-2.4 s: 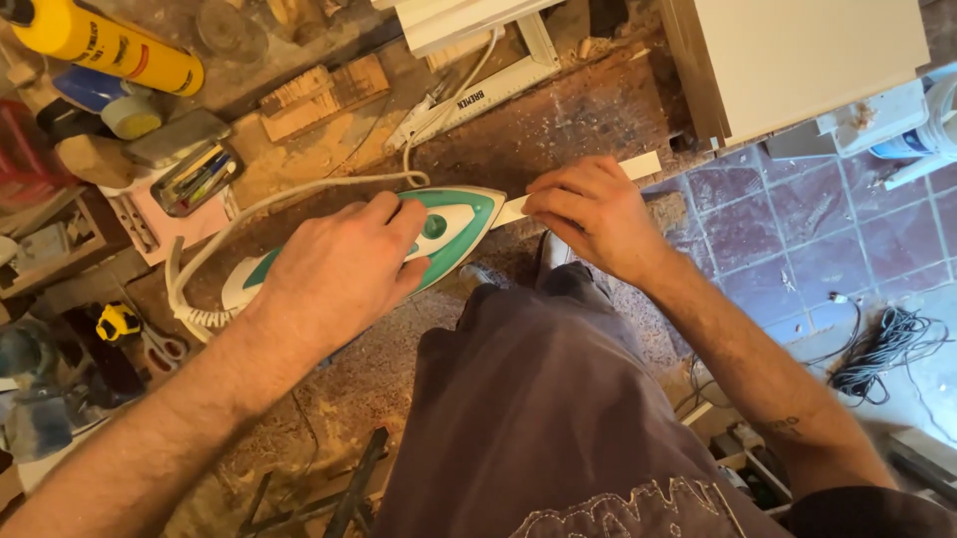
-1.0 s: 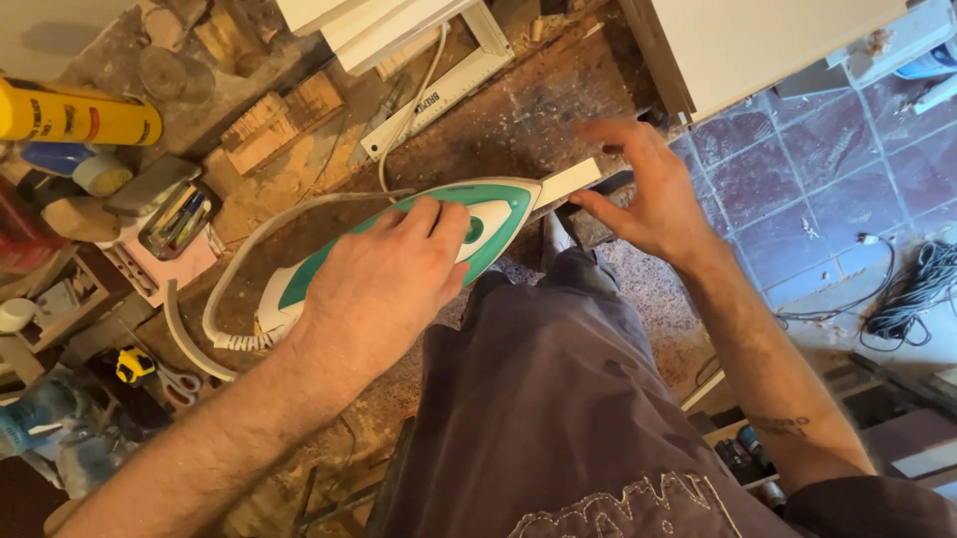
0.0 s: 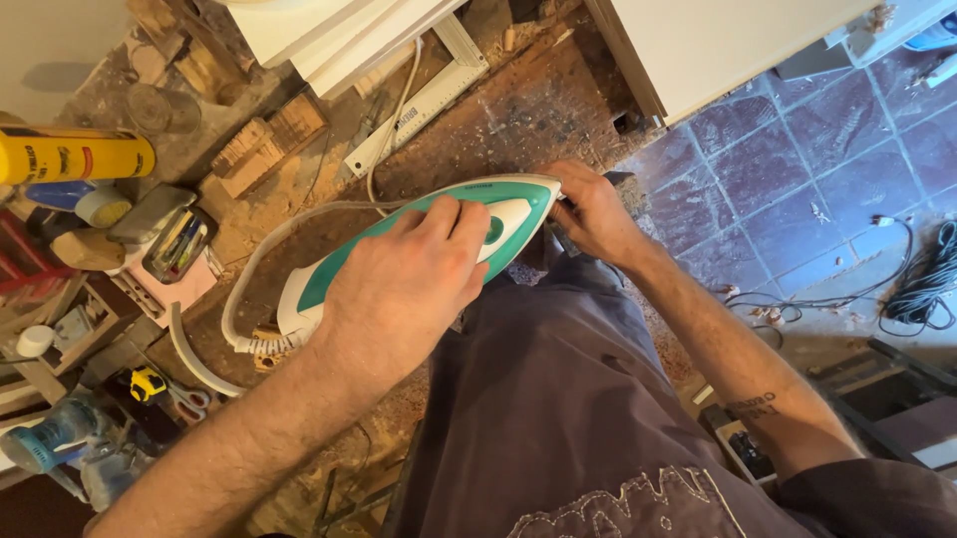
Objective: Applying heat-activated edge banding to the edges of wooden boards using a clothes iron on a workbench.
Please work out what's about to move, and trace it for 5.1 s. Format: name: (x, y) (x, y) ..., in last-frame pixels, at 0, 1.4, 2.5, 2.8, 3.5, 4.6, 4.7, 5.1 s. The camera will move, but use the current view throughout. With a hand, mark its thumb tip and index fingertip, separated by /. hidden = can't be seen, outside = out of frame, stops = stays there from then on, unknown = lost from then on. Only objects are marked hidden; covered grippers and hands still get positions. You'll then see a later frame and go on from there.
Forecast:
white and teal clothes iron: (419, 250) (413, 261) (424, 273) (429, 275) (430, 276) (432, 274) stops
left hand: (476, 268)/(462, 230) (480, 278)/(463, 229) (486, 289)/(467, 253) (487, 285)/(474, 245) (487, 285)/(473, 248) (491, 278)/(473, 240) (495, 276)/(474, 230) (504, 273)/(472, 228)

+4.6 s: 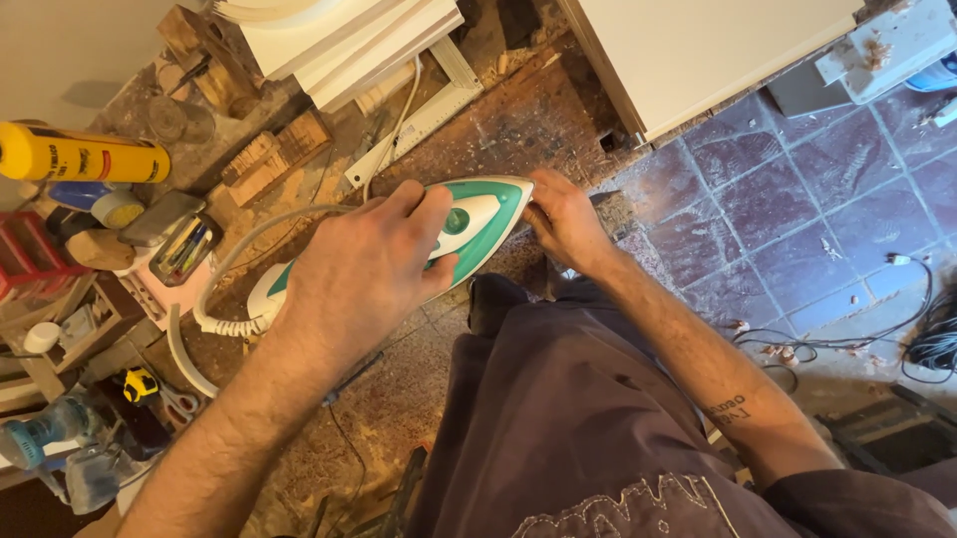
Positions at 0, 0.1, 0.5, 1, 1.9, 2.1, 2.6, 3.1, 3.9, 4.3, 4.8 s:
white and teal clothes iron: (392, 250) (391, 247) (391, 244) (382, 251) (296, 296) (294, 295) (300, 296) (303, 294) (372, 260) (412, 239) (295, 303)
board with white edge banding: hidden hidden hidden hidden (471, 218) (472, 215) (468, 219) (470, 218) (534, 191) (504, 204) (466, 219)
left hand: (452, 260)/(431, 217) (456, 257)/(434, 208) (465, 256)/(434, 208) (449, 270)/(422, 224) (362, 305)/(342, 263) (362, 303)/(341, 256) (363, 306)/(337, 270) (368, 296)/(334, 265) (443, 267)/(431, 216) (481, 241)/(481, 179) (369, 312)/(339, 281)

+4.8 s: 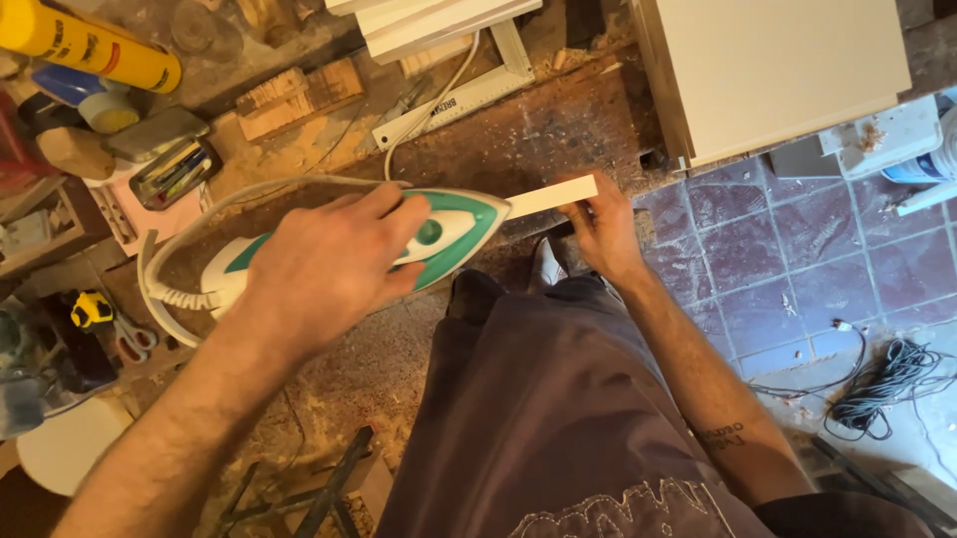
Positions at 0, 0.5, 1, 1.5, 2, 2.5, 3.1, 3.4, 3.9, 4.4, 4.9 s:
white and teal clothes iron: (356, 251) (388, 241) (512, 193) (393, 237) (335, 250) (497, 188) (357, 240) (284, 270) (239, 232) (264, 206) (243, 219)
board with white edge banding: (516, 205) (549, 196) (375, 245) (556, 194) (506, 205) (378, 245) (538, 197) (490, 211) (506, 209) (499, 210) (481, 216)
left hand: (428, 276)/(406, 238) (458, 266)/(447, 212) (569, 216)/(592, 171) (452, 247)/(456, 194) (401, 268)/(390, 212) (555, 213)/(574, 157) (381, 245)/(400, 207) (297, 276)/(296, 233) (200, 254)/(171, 219) (216, 223)/(190, 201) (195, 259)/(163, 231)
right hand: (560, 198)/(558, 184) (560, 198)/(558, 186) (564, 206)/(556, 200) (561, 196)/(557, 185) (556, 196)/(550, 182) (560, 202)/(557, 194) (548, 198)/(546, 183) (552, 201)/(549, 185) (560, 201)/(561, 178) (550, 204)/(553, 183) (526, 199)/(524, 181)

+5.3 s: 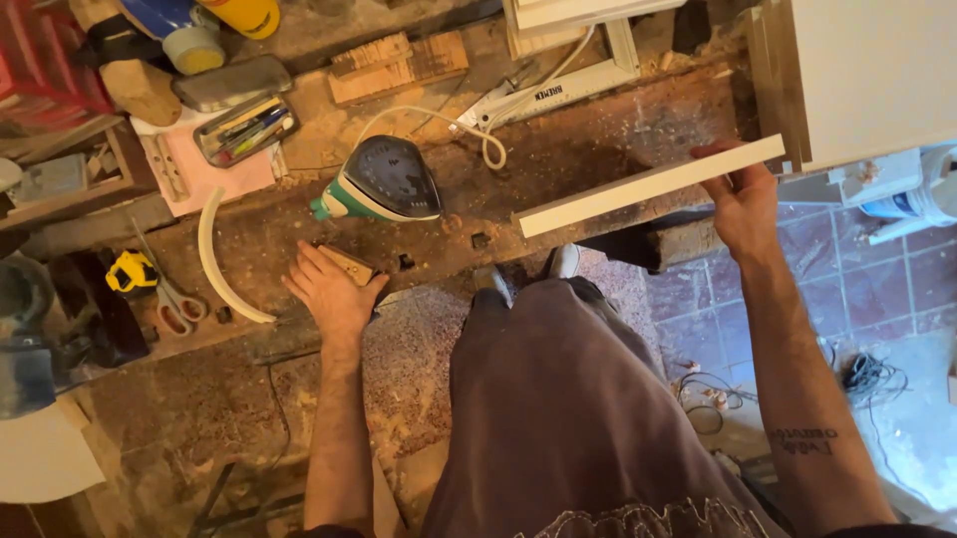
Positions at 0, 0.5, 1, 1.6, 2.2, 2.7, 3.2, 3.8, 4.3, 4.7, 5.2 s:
board with white edge banding: (649, 187) (650, 175) (657, 173) (600, 205) (642, 182) (652, 185) (596, 207) (642, 198) (652, 192) (615, 198) (645, 177)
small wooden block with holes: (345, 269) (446, 258) (521, 217) (764, 154) (503, 227) (548, 226) (780, 161) (499, 269) (726, 180) (795, 157) (456, 331)
left hand: (385, 281)/(302, 243) (514, 280)/(419, 174) (569, 257)/(553, 140) (814, 169)/(853, 42) (569, 269)/(545, 164) (607, 249)/(595, 134) (816, 178)/(877, 51) (560, 296)/(515, 190) (754, 193)/(785, 81) (822, 185)/(876, 58) (502, 362)/(476, 309)
right hand: (699, 169)/(702, 151) (705, 166)/(704, 143) (716, 155)/(717, 137) (744, 163)/(751, 139) (715, 160)/(714, 148) (720, 161)/(721, 142) (697, 171)/(700, 152) (717, 167)/(724, 154) (737, 165)/(735, 146) (721, 174)/(728, 157) (711, 171)/(718, 151)

